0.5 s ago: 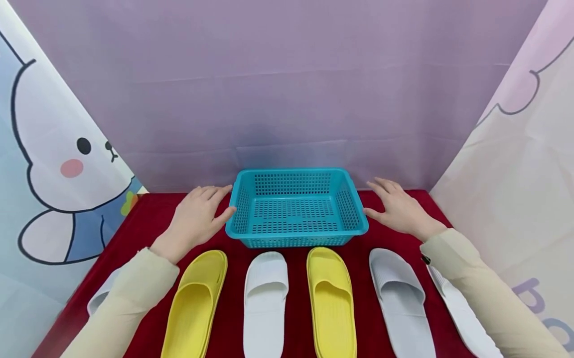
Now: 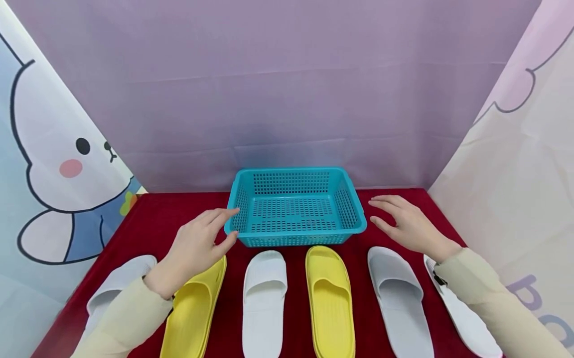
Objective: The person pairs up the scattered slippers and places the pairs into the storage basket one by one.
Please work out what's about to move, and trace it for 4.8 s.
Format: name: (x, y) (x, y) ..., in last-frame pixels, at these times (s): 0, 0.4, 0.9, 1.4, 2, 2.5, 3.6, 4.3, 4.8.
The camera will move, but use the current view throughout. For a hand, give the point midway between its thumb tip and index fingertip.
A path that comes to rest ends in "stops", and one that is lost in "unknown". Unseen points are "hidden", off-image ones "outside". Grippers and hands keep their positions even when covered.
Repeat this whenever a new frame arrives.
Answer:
white slipper: (464, 316) (464, 316) (464, 316) (464, 316) (464, 316) (458, 296) (456, 295) (455, 293) (453, 287)
left hand: (237, 223) (244, 253) (258, 284) (265, 289) (269, 291) (268, 292) (266, 291) (260, 293) (257, 288)
right hand: (371, 213) (377, 234) (380, 247) (388, 249) (425, 260) (440, 270) (440, 272) (445, 267) (443, 256)

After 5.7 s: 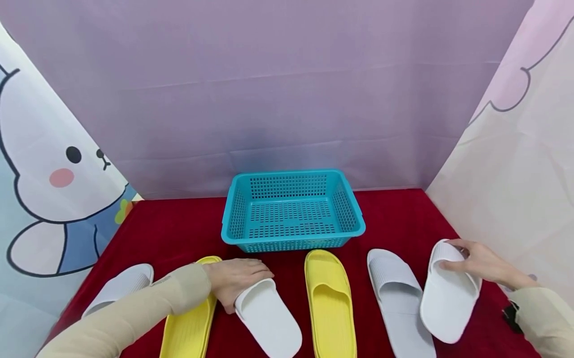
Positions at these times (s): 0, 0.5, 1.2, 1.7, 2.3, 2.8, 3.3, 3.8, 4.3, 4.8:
white slipper: (261, 304) (261, 297) (265, 290) (276, 275) (277, 260) (278, 248) (278, 238) (277, 230) (274, 228) (279, 228)
white slipper: (451, 288) (449, 279) (433, 266) (409, 249) (379, 234) (355, 226) (345, 219) (333, 216) (319, 215) (312, 215)
left hand: (254, 296) (252, 290) (253, 284) (262, 273) (265, 260) (268, 249) (271, 238) (275, 231) (278, 230) (284, 229)
right hand: (444, 256) (445, 246) (436, 231) (417, 214) (392, 198) (374, 192) (363, 188) (350, 188) (337, 188) (326, 189)

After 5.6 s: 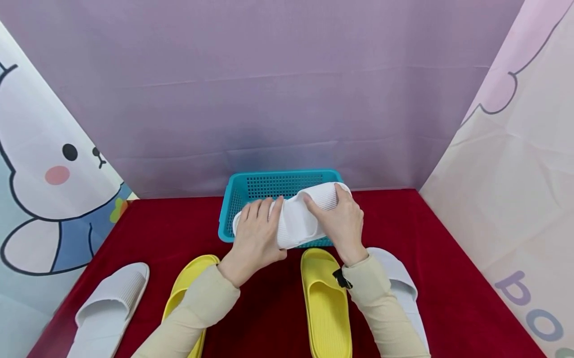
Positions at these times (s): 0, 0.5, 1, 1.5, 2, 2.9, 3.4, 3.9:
right hand: (316, 192) (315, 200) (314, 201) (312, 200) (310, 202) (307, 205) stops

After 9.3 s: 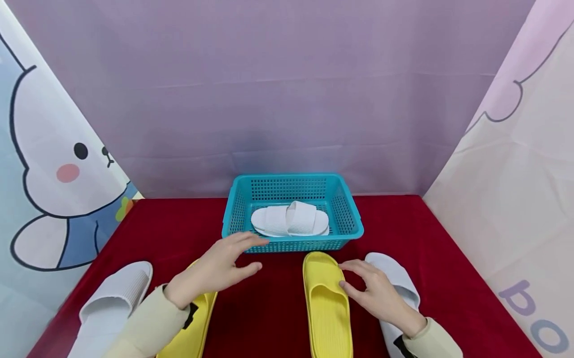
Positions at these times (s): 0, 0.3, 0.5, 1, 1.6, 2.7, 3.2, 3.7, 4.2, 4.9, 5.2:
yellow slipper: (195, 316) (195, 316) (195, 316) (195, 316) (195, 316) (195, 316) (195, 316) (189, 295) (191, 291) (190, 288) (191, 286)
left hand: (263, 254) (252, 279) (246, 290) (232, 302) (216, 298) (198, 285) (195, 291) (198, 297) stops
right hand: (337, 277) (335, 278) (331, 277) (318, 273) stops

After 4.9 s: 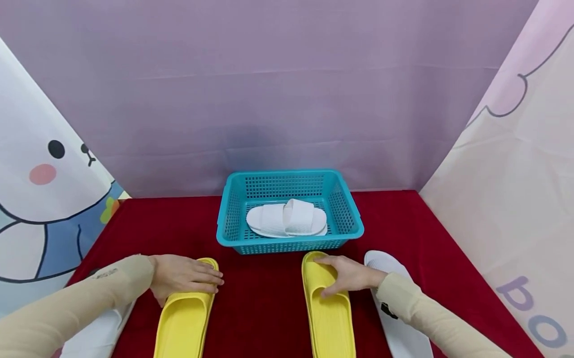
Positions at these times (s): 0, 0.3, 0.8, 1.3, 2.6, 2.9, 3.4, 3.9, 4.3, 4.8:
yellow slipper: (186, 311) (186, 311) (192, 311) (203, 313) (242, 288) (243, 273) (243, 242) (245, 230) (248, 227) (255, 223)
yellow slipper: (327, 306) (328, 305) (329, 305) (337, 302) (360, 287) (361, 270) (356, 246) (347, 222) (337, 214) (332, 207)
left hand: (193, 305) (190, 306) (190, 306) (197, 306) (219, 277) (221, 267) (224, 244) (229, 234) (236, 231) (245, 226)
right hand: (315, 277) (315, 277) (316, 276) (328, 273) (360, 241) (364, 226) (366, 207) (363, 190) (357, 184) (353, 180)

